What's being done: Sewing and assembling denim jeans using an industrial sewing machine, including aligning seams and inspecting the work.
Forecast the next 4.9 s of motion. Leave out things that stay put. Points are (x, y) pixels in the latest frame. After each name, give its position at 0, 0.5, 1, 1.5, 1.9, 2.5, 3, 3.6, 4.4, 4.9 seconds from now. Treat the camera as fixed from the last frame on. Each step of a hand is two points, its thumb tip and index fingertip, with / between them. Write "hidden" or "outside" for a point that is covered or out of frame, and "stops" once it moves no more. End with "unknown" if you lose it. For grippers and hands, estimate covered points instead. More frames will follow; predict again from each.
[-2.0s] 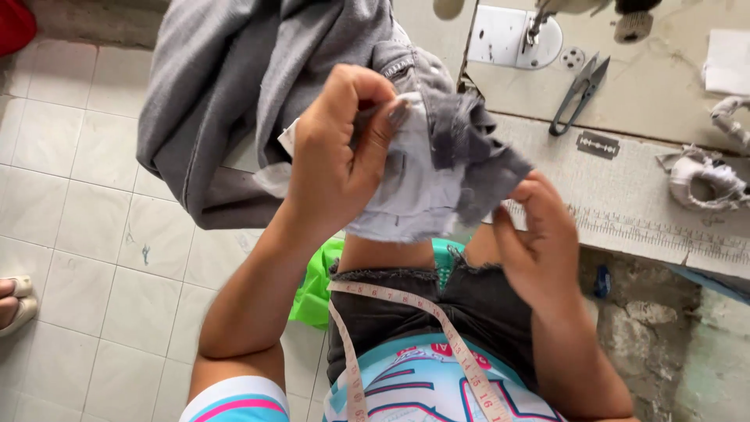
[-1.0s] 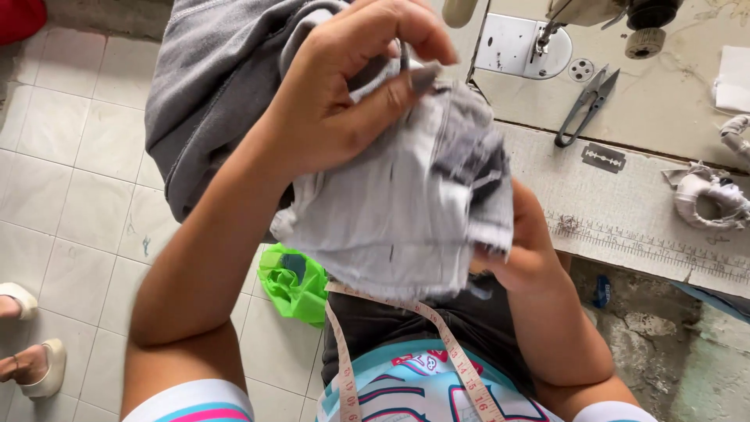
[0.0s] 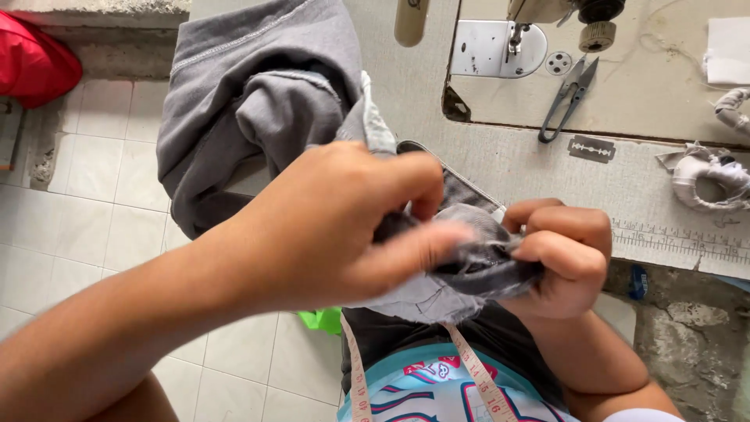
grey denim jeans: (316, 129) (332, 146) (343, 136) (351, 127) (343, 121) (337, 130) (330, 126) (353, 158) (358, 197) (304, 214)
left hand: (463, 240)/(406, 234) (433, 245)/(414, 256) (421, 240)/(413, 238) (490, 271)/(461, 255) (499, 194)/(453, 201) (496, 227)/(458, 210) (493, 236)/(484, 180) (553, 196)/(522, 190) (535, 237)/(589, 243) (562, 227)/(536, 230)
right hand: (485, 246)/(520, 232) (507, 243)/(479, 254) (484, 274)/(479, 255) (543, 222)/(521, 248) (517, 256)/(534, 219) (501, 243)/(524, 199) (529, 237)/(498, 213) (572, 221)/(564, 197) (567, 271)/(575, 254) (570, 293)/(582, 314)

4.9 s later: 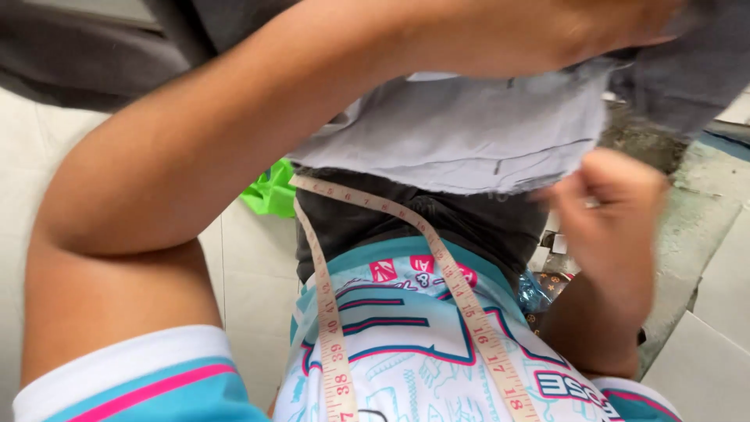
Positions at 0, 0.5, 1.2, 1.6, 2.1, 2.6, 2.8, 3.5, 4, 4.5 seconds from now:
grey denim jeans: (199, 35) (262, 1) outside outside outside outside outside outside outside outside
pale pink measuring tape: (445, 264) (446, 304) (618, 263) (603, 194) (660, 173) (643, 175) (640, 178) (638, 172) (646, 172) (627, 178)
right hand: (591, 158)/(604, 184) (328, 177)/(309, 166) outside/(726, 205) outside outside (743, 79)/outside (728, 86)/(740, 75) (724, 66)/(741, 78) (732, 65)/outside (749, 84)/(745, 76)

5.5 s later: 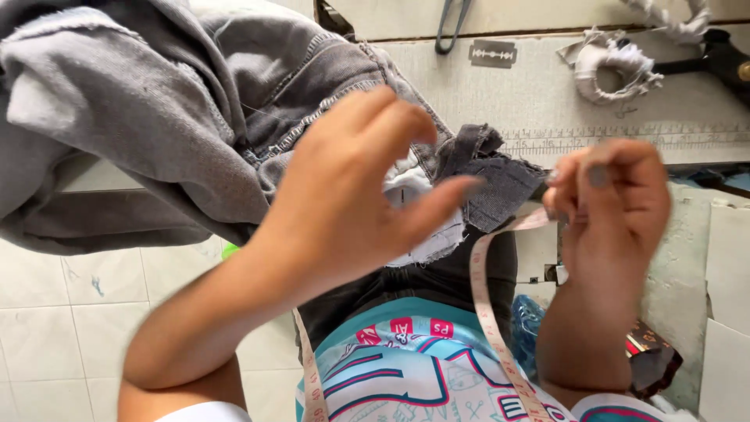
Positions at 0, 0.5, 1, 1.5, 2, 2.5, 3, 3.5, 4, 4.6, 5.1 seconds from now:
grey denim jeans: (252, 135) (201, 118) (158, 137) (187, 150) (201, 132) (143, 25) (230, 65) (268, 83) (236, 103) (260, 125) (261, 129)
pale pink measuring tape: (480, 287) (496, 337) (465, 316) (460, 326) (456, 330) (433, 309) (412, 283) (404, 285) (417, 319) (420, 298) (424, 299)
left hand: (459, 165)/(430, 148) (429, 162)/(428, 167) (397, 182)/(404, 182) (285, 237)/(198, 155) (30, 120)/outside outside (146, 109)/(90, 63) (335, 183)/(361, 147) (329, 208)/(363, 205) (357, 269)/(362, 270) (362, 282)/(366, 268)
right hand: (587, 172)/(589, 175) (469, 234)/(490, 223) (465, 194)/(449, 152) (466, 230)/(472, 197) (514, 186)/(550, 183) (407, 249)/(442, 250) (386, 196)/(415, 203) (406, 195)/(424, 190) (466, 213)/(452, 224) (467, 154)/(454, 164) (439, 152)/(429, 170)

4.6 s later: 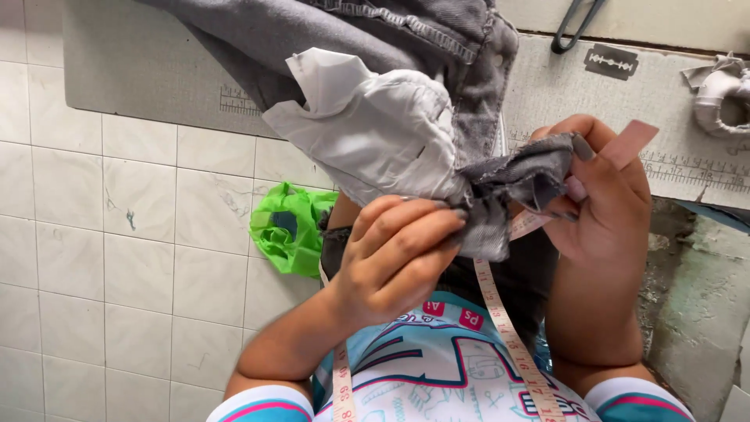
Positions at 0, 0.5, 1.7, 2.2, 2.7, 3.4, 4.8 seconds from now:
grey denim jeans: (375, 82) (374, 86) (379, 50) (379, 44) (372, 49) (364, 57) (360, 40)
pale pink measuring tape: (487, 287) (490, 289) (529, 279) (539, 271) (513, 279) (505, 254) (505, 243)
left hand: (443, 243)/(445, 245) (448, 256)/(454, 244) (550, 164)/(525, 147) (540, 123)/(531, 123) (562, 133)/(558, 137) (508, 168)/(505, 177) (522, 127)/(518, 138)
right hand: (578, 151)/(555, 160) (543, 145)/(523, 161) (557, 143)/(532, 134) (549, 200)/(565, 206) (516, 187)/(530, 188) (519, 210)/(533, 186) (537, 180)/(545, 179)

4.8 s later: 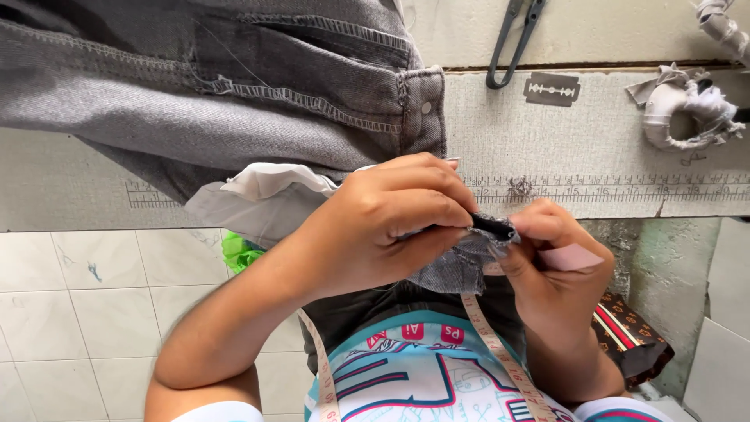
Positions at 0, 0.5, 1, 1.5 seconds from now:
grey denim jeans: (270, 129) (278, 100) (239, 45) outside
pale pink measuring tape: (475, 311) (499, 304) (549, 360) hidden
left hand: (468, 228)/(467, 232) (471, 234)/(467, 234) (510, 271)/(526, 263) (584, 195)/(575, 194)
right hand: (498, 238)/(505, 232) (494, 246)/(499, 239) (535, 301)/(516, 269) (533, 216)/(550, 219)

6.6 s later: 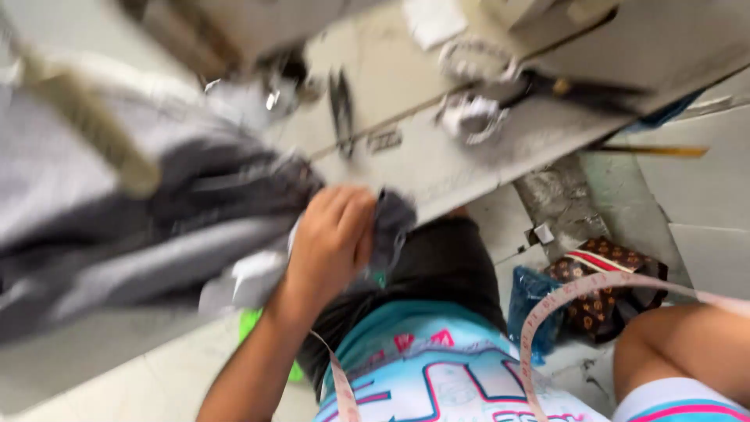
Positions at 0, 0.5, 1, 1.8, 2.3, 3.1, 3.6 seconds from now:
grey denim jeans: (176, 223) (196, 241) (219, 244) (245, 237) (254, 235) (270, 235) (276, 231)
pale pink measuring tape: hidden (423, 337) (435, 346) (432, 315) (429, 298) (428, 296) (439, 295)
left hand: (362, 219)/(373, 208) (391, 233)/(398, 233) (388, 257)/(394, 256) (395, 263)/(390, 257) (391, 251)/(392, 253) (388, 240)/(389, 244) (385, 233)/(387, 238)

